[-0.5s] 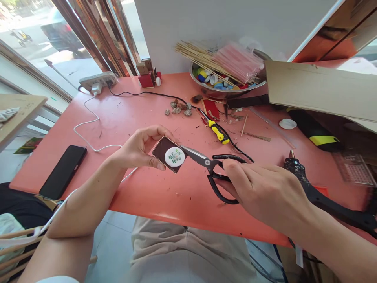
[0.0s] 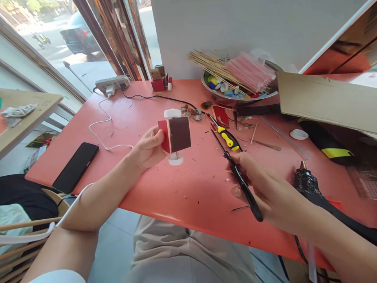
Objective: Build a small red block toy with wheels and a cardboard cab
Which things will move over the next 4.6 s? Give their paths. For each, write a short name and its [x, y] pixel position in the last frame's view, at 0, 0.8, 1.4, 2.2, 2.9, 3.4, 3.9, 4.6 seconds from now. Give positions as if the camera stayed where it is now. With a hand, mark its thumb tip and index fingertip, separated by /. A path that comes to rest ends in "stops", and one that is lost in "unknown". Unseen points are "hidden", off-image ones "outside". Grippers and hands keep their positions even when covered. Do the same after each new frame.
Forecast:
red block toy with white wheels: [175, 135] [180, 131] [175, 132] [175, 135] [174, 121] [172, 126] [175, 126] [175, 123]
black scissors: [221, 159] [219, 144] [213, 157] [213, 156] [218, 161] [218, 162] [222, 164] [222, 164]
left hand: [167, 129]/[177, 129] [173, 119]/[181, 125] [169, 125]/[179, 124] [170, 134]/[181, 127] [175, 131]/[175, 109] [162, 139]/[162, 116] [160, 133]/[165, 125] [162, 130]/[165, 126]

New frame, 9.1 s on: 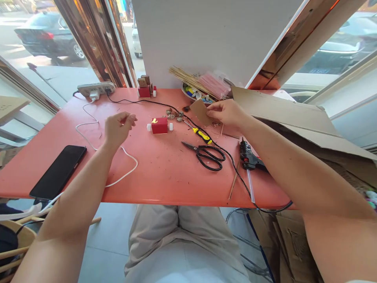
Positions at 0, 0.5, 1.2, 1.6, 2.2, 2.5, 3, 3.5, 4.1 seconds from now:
black scissors: [204, 153] [204, 153] [201, 151] [217, 126] [226, 122] [211, 137] [199, 143] stops
red and brown cardboard piece: [201, 112] [196, 111] [179, 119] [181, 119] [198, 125] [177, 115] stops
left hand: [133, 115]/[133, 122] [186, 122]/[184, 109] [189, 121]/[174, 120] [193, 125]/[179, 119] [197, 128]/[189, 121] [195, 121]/[184, 122] [193, 123]/[180, 121] stops
right hand: [203, 114]/[197, 115] [193, 115]/[197, 116] [211, 156]/[213, 161] [212, 127]/[209, 141] [198, 138]/[208, 137] [202, 141]/[200, 151] [188, 153]/[198, 147] [196, 155]/[202, 147] [190, 149]/[200, 148]

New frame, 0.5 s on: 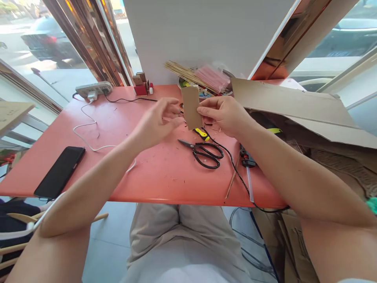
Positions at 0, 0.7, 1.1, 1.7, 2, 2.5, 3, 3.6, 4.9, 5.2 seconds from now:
black scissors: [200, 151] [199, 149] [211, 122] [221, 118] [205, 135] [197, 140] [198, 141] [198, 142] [198, 142] [195, 147]
red and brown cardboard piece: [191, 107] [172, 117] [174, 116] [191, 122] [169, 113] [166, 112] [168, 112] [167, 112] [176, 120] [174, 123]
left hand: [181, 120]/[178, 105] [182, 118]/[169, 117] [185, 123]/[173, 117] [189, 126]/[183, 118] [186, 118]/[177, 120] [184, 121]/[174, 118] [186, 122]/[176, 121] [185, 122]/[175, 120] [197, 132]/[187, 129] [187, 120]/[180, 122]
right hand: [189, 111]/[193, 112] [209, 154]/[211, 159] [203, 124]/[204, 138] [190, 136]/[203, 134] [192, 139]/[195, 148] [184, 151]/[196, 144] [193, 153]/[200, 144] [186, 147]/[199, 146] [187, 146]/[198, 145] [187, 150]/[194, 159]

